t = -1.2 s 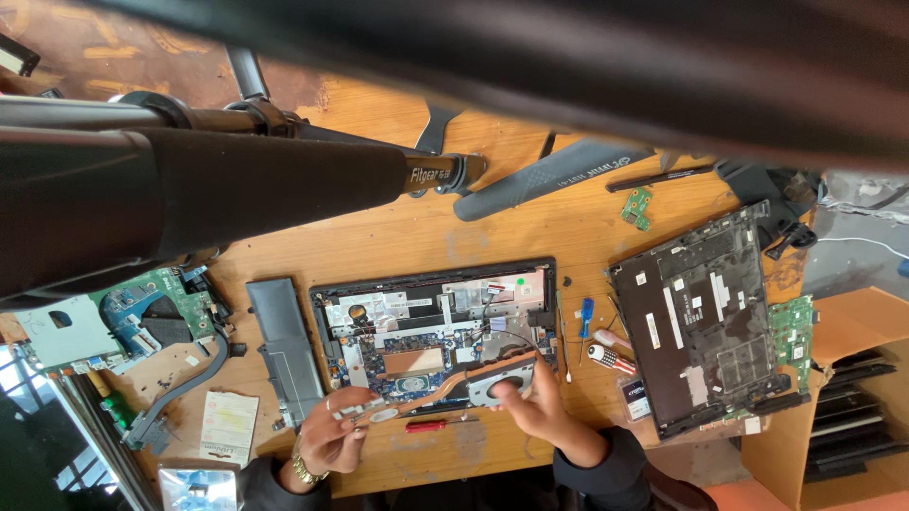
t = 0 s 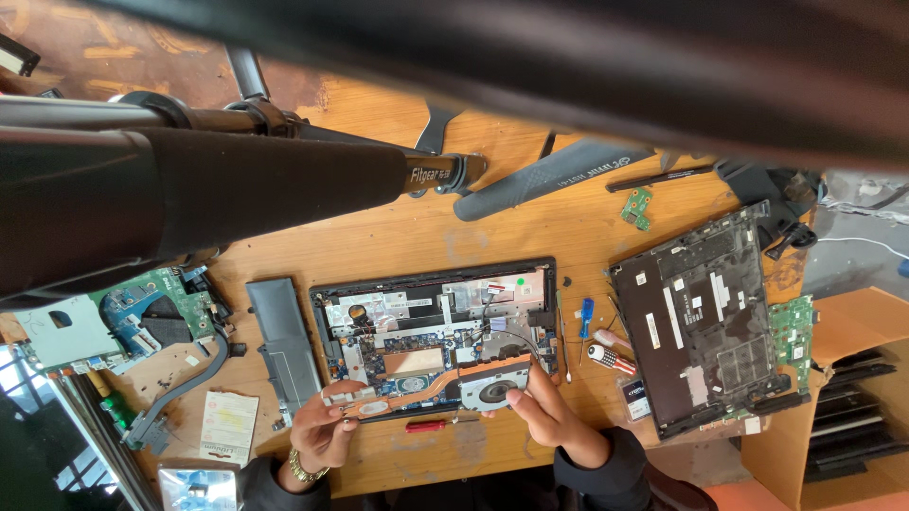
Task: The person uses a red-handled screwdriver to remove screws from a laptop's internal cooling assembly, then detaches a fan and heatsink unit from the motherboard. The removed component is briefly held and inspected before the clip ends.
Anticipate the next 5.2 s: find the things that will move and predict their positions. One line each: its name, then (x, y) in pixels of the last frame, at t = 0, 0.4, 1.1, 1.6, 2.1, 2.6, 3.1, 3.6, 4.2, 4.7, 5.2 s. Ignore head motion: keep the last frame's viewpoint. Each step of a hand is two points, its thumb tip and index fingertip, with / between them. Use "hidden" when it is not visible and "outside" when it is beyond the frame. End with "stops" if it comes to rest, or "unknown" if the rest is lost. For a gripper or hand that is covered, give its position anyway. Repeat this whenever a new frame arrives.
laptop fan and heatsink assembly: (457, 379) (457, 382) (455, 393) (457, 406) (466, 422) (466, 419) (483, 443) (471, 429) (479, 419) (475, 387) (476, 381)
left hand: (350, 420)/(342, 406) (350, 421)/(338, 406) (350, 428)/(328, 410) (342, 422)/(341, 399) (355, 444)/(346, 412) (353, 444)/(343, 411) (368, 441)/(363, 429) (372, 510)/(349, 475) (383, 470)/(379, 429) (381, 416)/(384, 395) (382, 410)/(394, 390)
right hand: (510, 391)/(494, 352) (495, 414)/(492, 367) (507, 400)/(499, 377) (500, 405)/(501, 389) (502, 396)/(510, 403) (509, 393)/(527, 375) (567, 436)/(574, 435) (503, 398)/(519, 343) (510, 383)/(525, 339) (512, 370)/(533, 327) (515, 374)/(540, 324)

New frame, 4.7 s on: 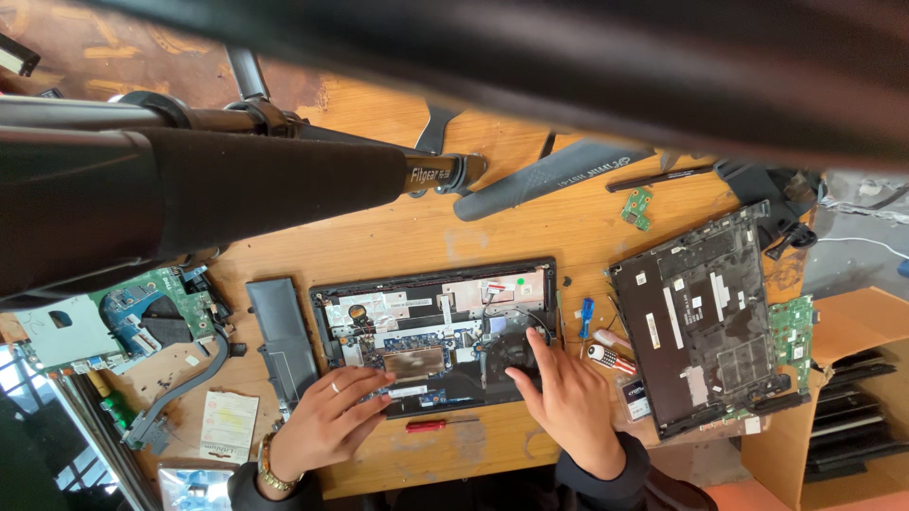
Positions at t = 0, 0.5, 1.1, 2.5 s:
laptop fan and heatsink assembly: (476, 386) (477, 380) (475, 383) (655, 361)
left hand: (381, 415)/(384, 394) (383, 409)/(395, 390) (385, 420)/(399, 397) (377, 398)/(370, 371)
right hand: (513, 369)/(534, 326) (516, 373)/(541, 323) (509, 373)/(531, 323) (666, 329)/(669, 294)

